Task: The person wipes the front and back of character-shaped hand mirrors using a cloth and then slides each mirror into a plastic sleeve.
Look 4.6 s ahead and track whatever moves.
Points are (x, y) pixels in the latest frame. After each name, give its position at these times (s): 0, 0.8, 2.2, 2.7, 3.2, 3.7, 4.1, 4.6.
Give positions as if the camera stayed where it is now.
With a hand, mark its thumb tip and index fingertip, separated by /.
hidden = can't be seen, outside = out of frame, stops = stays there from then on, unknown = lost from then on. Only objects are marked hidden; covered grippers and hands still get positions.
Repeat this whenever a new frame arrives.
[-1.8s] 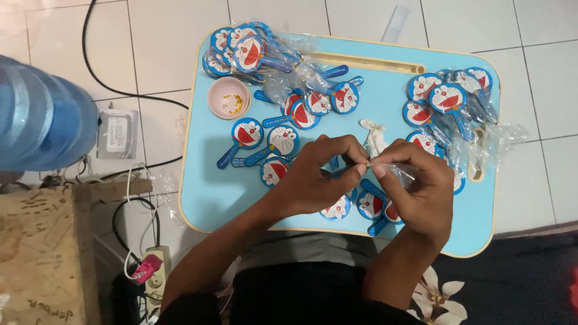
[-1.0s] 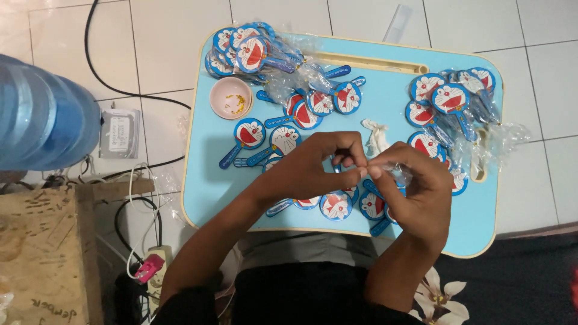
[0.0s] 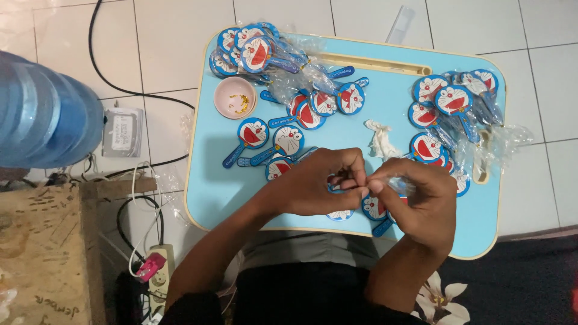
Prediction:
clear plastic sleeve: (396, 186) (435, 182) hidden hidden hidden hidden hidden hidden
small white cloth: (381, 140) (381, 140) (381, 140) (375, 136) (368, 144) (375, 148) (396, 159) (478, 136)
blue Doraemon hand mirror with puckered mouth: (284, 144) (284, 144) (284, 144) (284, 144) (281, 143) (276, 145) (364, 149) (424, 133)
left hand: (361, 198)/(362, 190) (372, 203)/(372, 174) (267, 180)/(264, 181) (243, 159)/(248, 151) (269, 161)/(268, 145) (272, 168)/(266, 134) (353, 188)/(372, 114) (386, 129)/(417, 89)
right hand: (377, 182)/(371, 181) (410, 182)/(417, 173) (549, 161)/outside (377, 143)/(380, 125) (367, 139)/(370, 135) (379, 142)/(381, 138) (378, 159)/(391, 140) (407, 140)/(417, 122)

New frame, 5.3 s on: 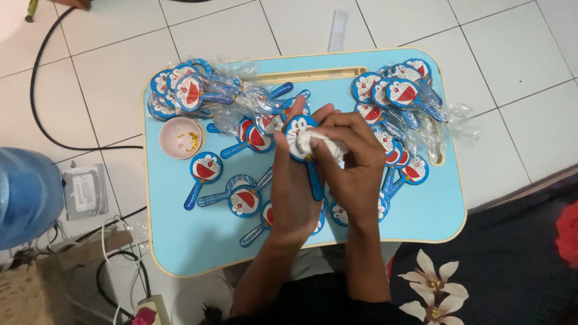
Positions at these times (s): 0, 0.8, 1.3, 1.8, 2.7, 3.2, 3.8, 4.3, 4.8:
small white cloth: (322, 144) (326, 135) (319, 141) (323, 136) (305, 146) (312, 145) (333, 139) (315, 156) (323, 147)
blue Doraemon hand mirror with puckered mouth: (304, 145) (319, 148) (315, 151) (307, 146) (310, 140) (310, 142) (315, 148) (309, 145) (312, 149)
left hand: (277, 135)/(303, 98) (299, 135)/(328, 101) (292, 139)/(324, 105) (285, 131)/(316, 96) (288, 128)/(320, 94) (290, 130)/(320, 101) (292, 135)/(316, 104) (273, 136)/(305, 104) (279, 137)/(316, 105)
right hand: (298, 171)/(296, 154) (322, 142)/(327, 130) (314, 151)/(319, 135) (320, 140)/(323, 126) (309, 158)/(304, 143) (302, 158)/(303, 142) (313, 135)/(314, 125) (297, 156)/(297, 146) (306, 147)/(306, 134)

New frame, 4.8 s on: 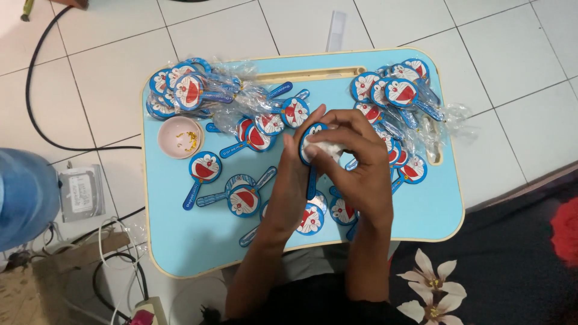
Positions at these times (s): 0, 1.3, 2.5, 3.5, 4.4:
small white cloth: (324, 147) (314, 150) (311, 152) (328, 160) (331, 168)
blue Doraemon hand mirror with puckered mouth: (312, 150) (310, 149) (298, 148) (312, 153) (317, 145)
left hand: (280, 137)/(317, 106) (282, 138)/(307, 104) (269, 135)/(299, 100) (289, 142)/(315, 115) (297, 135)/(319, 104)
right hand: (307, 147)/(307, 135) (295, 147)/(297, 137) (290, 150)/(288, 140) (312, 149)/(307, 142) (310, 162)/(308, 161)

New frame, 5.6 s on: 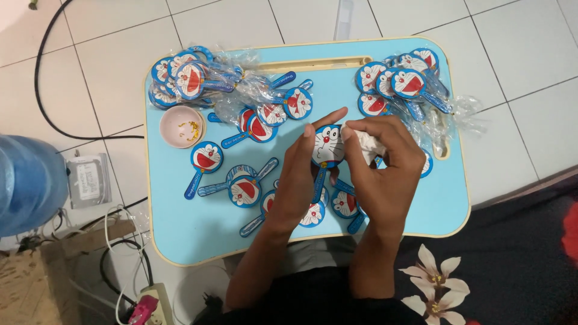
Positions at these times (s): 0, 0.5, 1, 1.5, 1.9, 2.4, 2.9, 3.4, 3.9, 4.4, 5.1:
small white cloth: (368, 144) (356, 141) (362, 142) (354, 142) (351, 144) (349, 149) (340, 149) (329, 157) (318, 159) (327, 168) (319, 185)
blue Doraemon hand mirror with puckered mouth: (327, 151) (323, 147) (325, 146) (316, 144) (318, 143) (321, 141) (313, 139) (300, 137) (291, 140) (293, 137) (284, 131)
left hand: (301, 126)/(340, 108) (296, 123)/(338, 103) (305, 127)/(337, 99) (286, 123)/(327, 97) (293, 123)/(325, 94) (302, 124)/(321, 91) (283, 123)/(311, 91) (267, 130)/(295, 86) (263, 134)/(283, 88) (282, 142)/(281, 87) (250, 133)/(273, 85)
right hand: (349, 123)/(349, 117) (338, 126)/(338, 120) (345, 127)/(341, 120) (340, 129)/(336, 124) (337, 132)/(332, 127) (332, 139)/(327, 137) (324, 143)/(320, 137) (308, 149)/(304, 144) (302, 154)/(295, 148) (301, 169)/(300, 162) (302, 181)/(294, 177)

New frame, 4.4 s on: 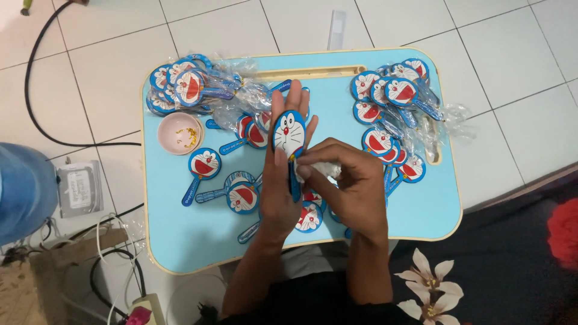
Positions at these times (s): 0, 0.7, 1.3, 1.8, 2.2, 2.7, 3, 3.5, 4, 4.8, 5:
small white cloth: (323, 170) (316, 187) (316, 183) (316, 189) (320, 186) (332, 154) (338, 149) (330, 169) (347, 136) (327, 155) (325, 159)
blue Doraemon hand mirror with puckered mouth: (290, 140) (281, 134) (294, 132) (293, 131) (297, 130) (321, 136) (324, 144) (319, 143) (325, 151) (311, 143) (310, 144)
left hand: (280, 144)/(277, 92) (248, 136)/(270, 90) (260, 130)/(302, 98) (255, 124)/(295, 94) (264, 122)/(289, 91) (303, 133)/(318, 100) (314, 140)/(326, 109) (300, 142)/(325, 108) (314, 142)/(333, 111) (292, 134)/(317, 103) (293, 135)/(316, 105)
right hand: (297, 172)/(297, 164) (298, 183)/(291, 179) (295, 178)/(289, 173) (295, 190)/(288, 183) (301, 185)/(295, 178) (315, 148)/(313, 141) (323, 134)/(322, 126) (314, 169)/(315, 156) (332, 133)/(341, 120) (312, 160)/(310, 145) (309, 162)/(311, 149)

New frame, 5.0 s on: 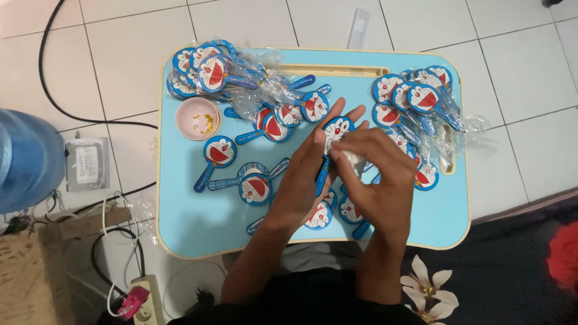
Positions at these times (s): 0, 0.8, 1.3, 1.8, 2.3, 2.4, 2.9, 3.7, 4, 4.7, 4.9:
small white cloth: (349, 157) (336, 147) (328, 138) (350, 128) (336, 146) (342, 141) (340, 138) (336, 152) (335, 154) (342, 150) (339, 173)
blue Doraemon hand mirror with puckered mouth: (335, 141) (325, 138) (329, 141) (336, 146) (337, 148) (337, 146) (338, 146) (337, 144) (335, 142) (322, 139) (314, 144)
left hand: (321, 131)/(344, 101) (303, 128)/(329, 97) (314, 130)/(336, 101) (320, 134)/(349, 108) (314, 135)/(338, 109) (314, 136)/(340, 111) (312, 138)/(344, 122) (315, 130)/(349, 108) (312, 128)/(338, 103) (320, 137)/(316, 98) (335, 147)/(312, 102)
right hand: (332, 159)/(335, 146) (330, 156)/(335, 140) (330, 141)/(334, 132) (350, 129)/(356, 120) (330, 144)/(332, 137) (335, 136)/(339, 128) (329, 143)/(330, 139) (325, 151)/(329, 144) (324, 151)/(326, 144) (342, 151)/(330, 144) (323, 173)/(316, 159)

